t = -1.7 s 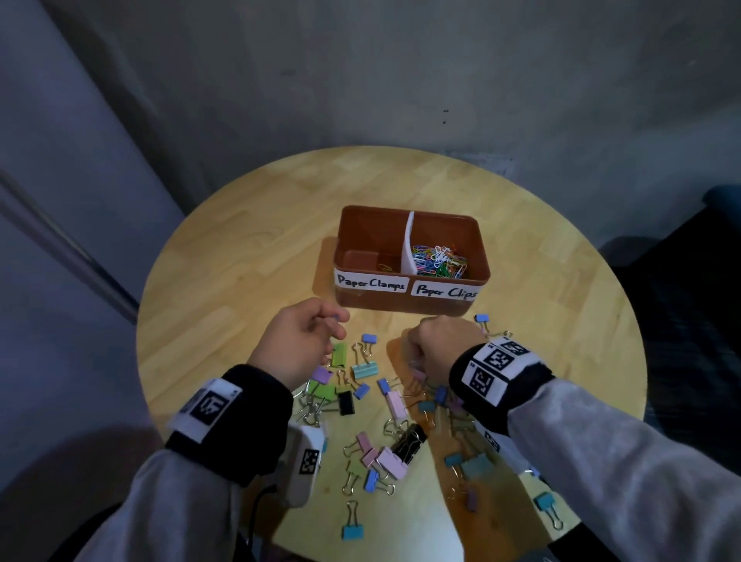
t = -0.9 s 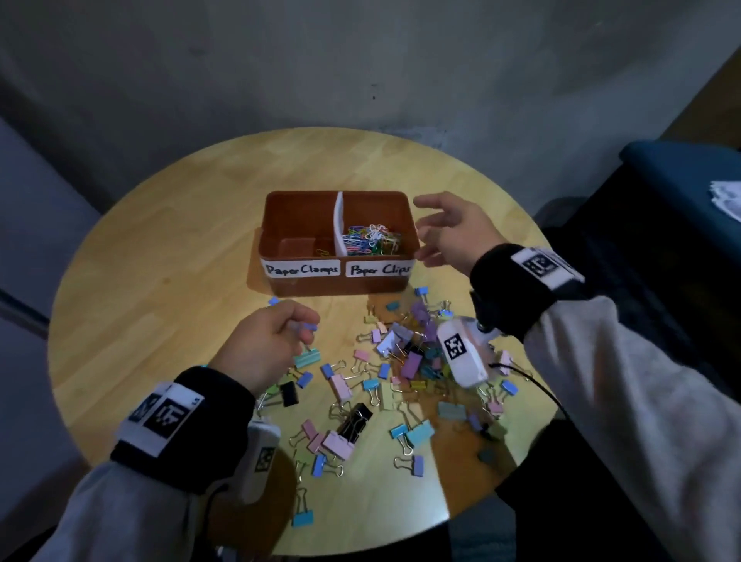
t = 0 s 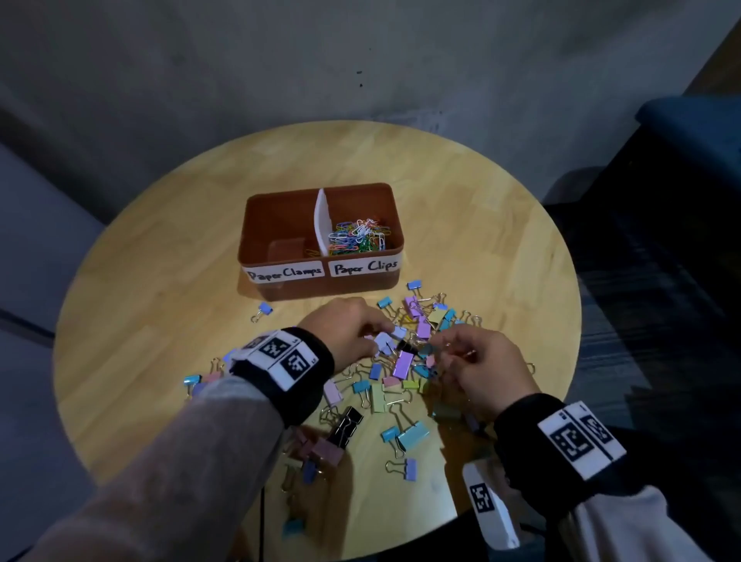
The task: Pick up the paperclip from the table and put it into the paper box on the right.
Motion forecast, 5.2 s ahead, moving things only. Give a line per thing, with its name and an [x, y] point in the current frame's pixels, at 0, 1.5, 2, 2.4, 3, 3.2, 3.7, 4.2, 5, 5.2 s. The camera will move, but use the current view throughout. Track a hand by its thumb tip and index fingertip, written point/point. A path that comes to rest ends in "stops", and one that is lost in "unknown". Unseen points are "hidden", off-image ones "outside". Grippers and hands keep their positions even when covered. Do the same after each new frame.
left hand: [377, 339]/[391, 329] [370, 345]/[395, 317] [349, 350]/[378, 342] [372, 313]/[408, 306] [401, 325]/[405, 322] [389, 328]/[390, 328] [404, 306]/[401, 315] [410, 306]/[424, 305] [438, 324]/[437, 328] [445, 339]/[445, 334]
right hand: [452, 355]/[430, 344] [390, 390]/[371, 353] [412, 395]/[398, 350] [425, 343]/[408, 325] [513, 364]/[489, 345] [515, 362]/[492, 348] [506, 358]/[482, 339] [481, 327]/[469, 325] [552, 349]/[528, 345] [516, 361]/[524, 363]

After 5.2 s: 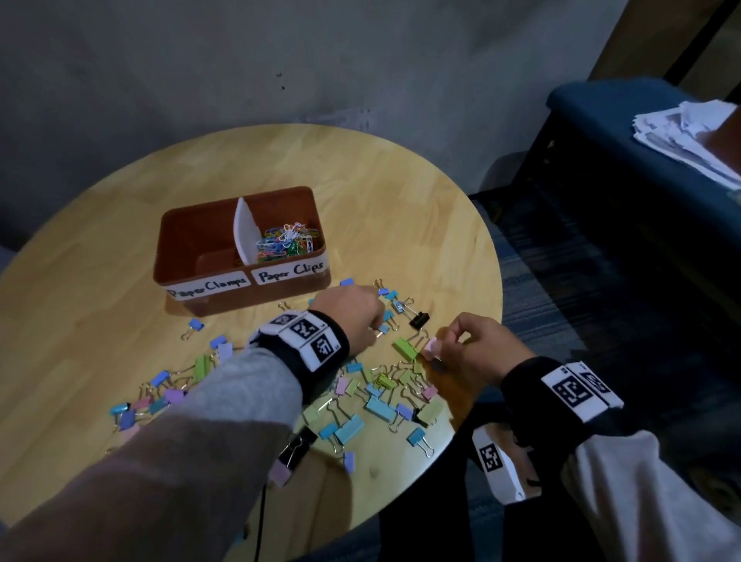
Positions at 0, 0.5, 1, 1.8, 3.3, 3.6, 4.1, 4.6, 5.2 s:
left hand: [376, 332]/[378, 327] [350, 441]/[341, 379] [305, 371]/[309, 369] [278, 220]/[287, 220] [224, 382]/[232, 389] [242, 395]/[240, 396] [278, 431]/[279, 418] [278, 407]/[271, 411] [173, 345]/[190, 352]
right hand: [440, 344]/[446, 346] [422, 408]/[444, 379] [406, 371]/[400, 366] [382, 371]/[360, 361] [339, 246]/[310, 253] [311, 233]/[290, 226] [381, 391]/[371, 376] [359, 422]/[334, 397] [348, 353]/[336, 311]

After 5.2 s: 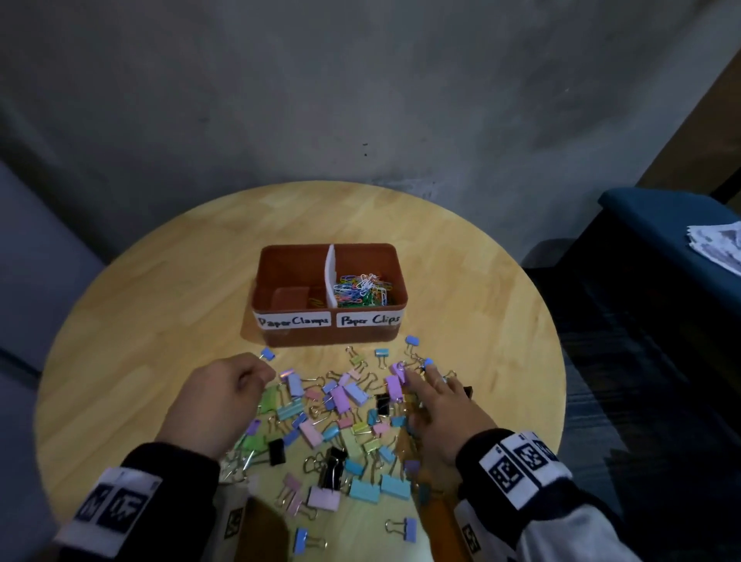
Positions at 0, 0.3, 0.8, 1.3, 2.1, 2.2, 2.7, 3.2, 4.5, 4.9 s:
large pale pink binder clip: [323, 498] [323, 498] [323, 498] [316, 501] [279, 351] [267, 311] hidden hidden hidden hidden
large teal binder clip: [365, 491] [365, 491] [365, 491] [365, 491] [361, 488] [348, 470] hidden hidden hidden hidden
pink binder clip: [310, 433] [310, 433] [310, 433] [310, 433] [310, 433] [310, 433] [310, 433] [311, 428] [272, 294] hidden
small lilac binder clip: hidden hidden hidden hidden hidden hidden hidden hidden [352, 372] [396, 357]
left hand: [260, 372]/[276, 382] [267, 393]/[273, 400] [284, 485]/[290, 486] [325, 468]/[302, 466] [278, 353]/[285, 378] [275, 322]/[280, 339] [281, 352]/[279, 350] [306, 424]/[324, 411] [281, 298]/[271, 285] [280, 343]/[276, 336]
right hand: [413, 411]/[403, 366] [423, 454]/[402, 387] [402, 516]/[367, 473] [405, 501]/[382, 456] [369, 492]/[334, 458] [356, 481]/[336, 448] [321, 289]/[318, 290] [339, 320]/[339, 296] [348, 381]/[337, 366] [390, 340]/[380, 337]

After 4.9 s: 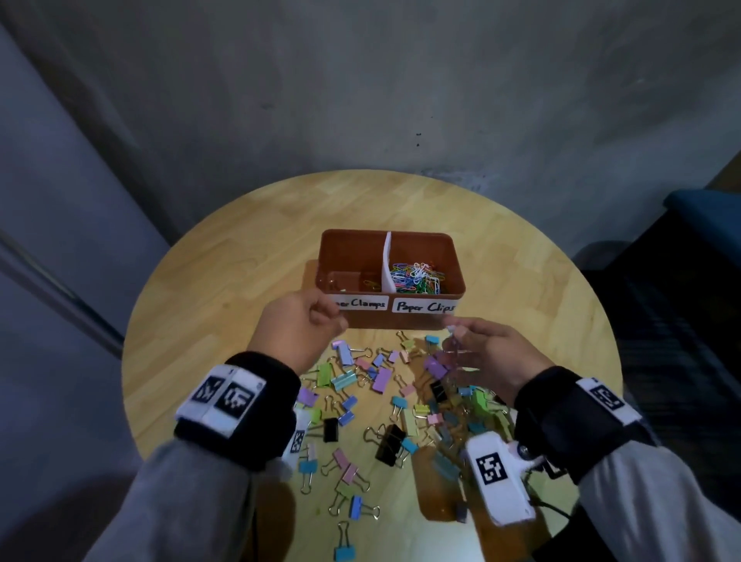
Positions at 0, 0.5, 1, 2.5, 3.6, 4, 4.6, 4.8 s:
large black binder clip: [390, 445] [389, 444] [361, 342] [359, 286] stops
small lilac binder clip: [454, 344] [403, 311] [351, 277] stops
pale yellow binder clip: [409, 422] [409, 422] [409, 422] [452, 371] hidden hidden hidden hidden
purple binder clip: [381, 379] [381, 379] [381, 379] [373, 342] hidden hidden hidden hidden
purple binder clip: [435, 367] [435, 367] [435, 367] [435, 367] [437, 368] [453, 349] [516, 357] [513, 364]
left hand: [344, 321]/[341, 314] [384, 436]/[379, 425] [360, 317]/[361, 326] [391, 335]/[394, 340] [369, 339]/[370, 344] [385, 361]/[390, 359] [451, 394]/[476, 366] [488, 400]/[474, 374]
right hand: [450, 327]/[437, 323] [390, 272]/[382, 264] [431, 423]/[409, 398] [457, 363]/[436, 359] [443, 370]/[423, 357] [456, 360]/[449, 344] [512, 368]/[510, 347] [523, 385]/[510, 352]

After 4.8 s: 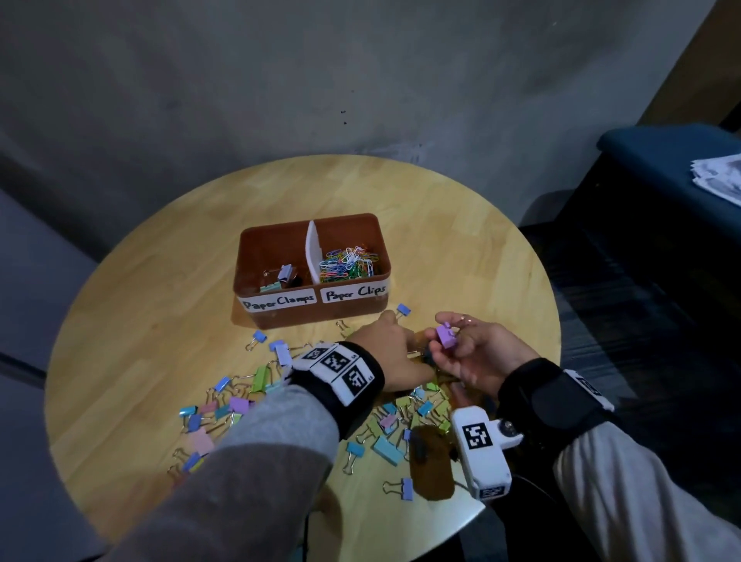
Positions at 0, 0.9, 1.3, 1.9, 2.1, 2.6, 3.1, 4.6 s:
purple binder clip: [446, 335] hidden hidden [310, 266] [255, 282] [255, 282] [255, 282] hidden
lime green binder clip: hidden hidden [390, 339] [308, 254] [277, 284] stops
purple binder clip: [239, 404] [239, 404] [239, 404] [239, 404] [239, 404] [223, 350] [208, 294] [278, 287]
left hand: [426, 375]/[415, 350] [280, 247]/[267, 247] [263, 297]/[264, 298] [236, 350]/[235, 360] [217, 363]/[215, 360] [253, 404]/[246, 404] [213, 298]/[198, 298] [206, 439]/[203, 401]
right hand: [456, 353]/[440, 323] [420, 374]/[418, 356] [371, 345]/[372, 344] [285, 218]/[303, 253] [277, 232]/[288, 248] [281, 382]/[252, 368] [273, 391]/[263, 394] [270, 385]/[247, 378]

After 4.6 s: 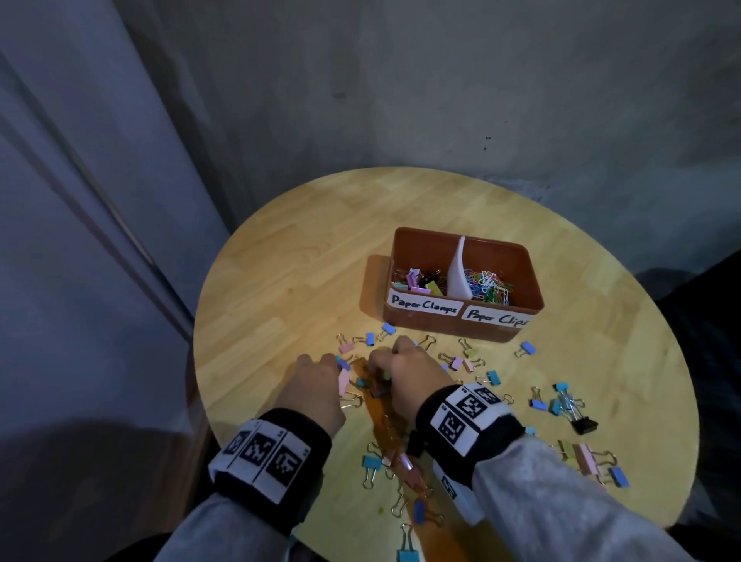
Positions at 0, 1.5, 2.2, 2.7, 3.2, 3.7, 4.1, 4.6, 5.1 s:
green binder clip: hidden hidden [415, 378] [415, 378] [415, 378] [427, 379] [426, 373] [423, 365] [432, 286]
pink binder clip: [343, 381] [343, 381] [343, 381] [343, 381] [343, 381] [373, 383] [379, 378] [385, 377] [382, 366]
left hand: [331, 412]/[331, 375] [381, 272]/[397, 275] [345, 312]/[346, 297] [339, 342]/[366, 329] [370, 403]/[367, 363] [365, 390]/[369, 377] [372, 390]/[374, 376] [379, 383]/[374, 372] [382, 376]/[375, 371]
right hand: [397, 381]/[374, 367] [428, 362]/[409, 357] [440, 270]/[445, 256] [416, 371]/[376, 330] [427, 390]/[387, 354] [425, 390]/[404, 370] [419, 388]/[412, 371] [423, 371]/[410, 360] [447, 268]/[452, 258]

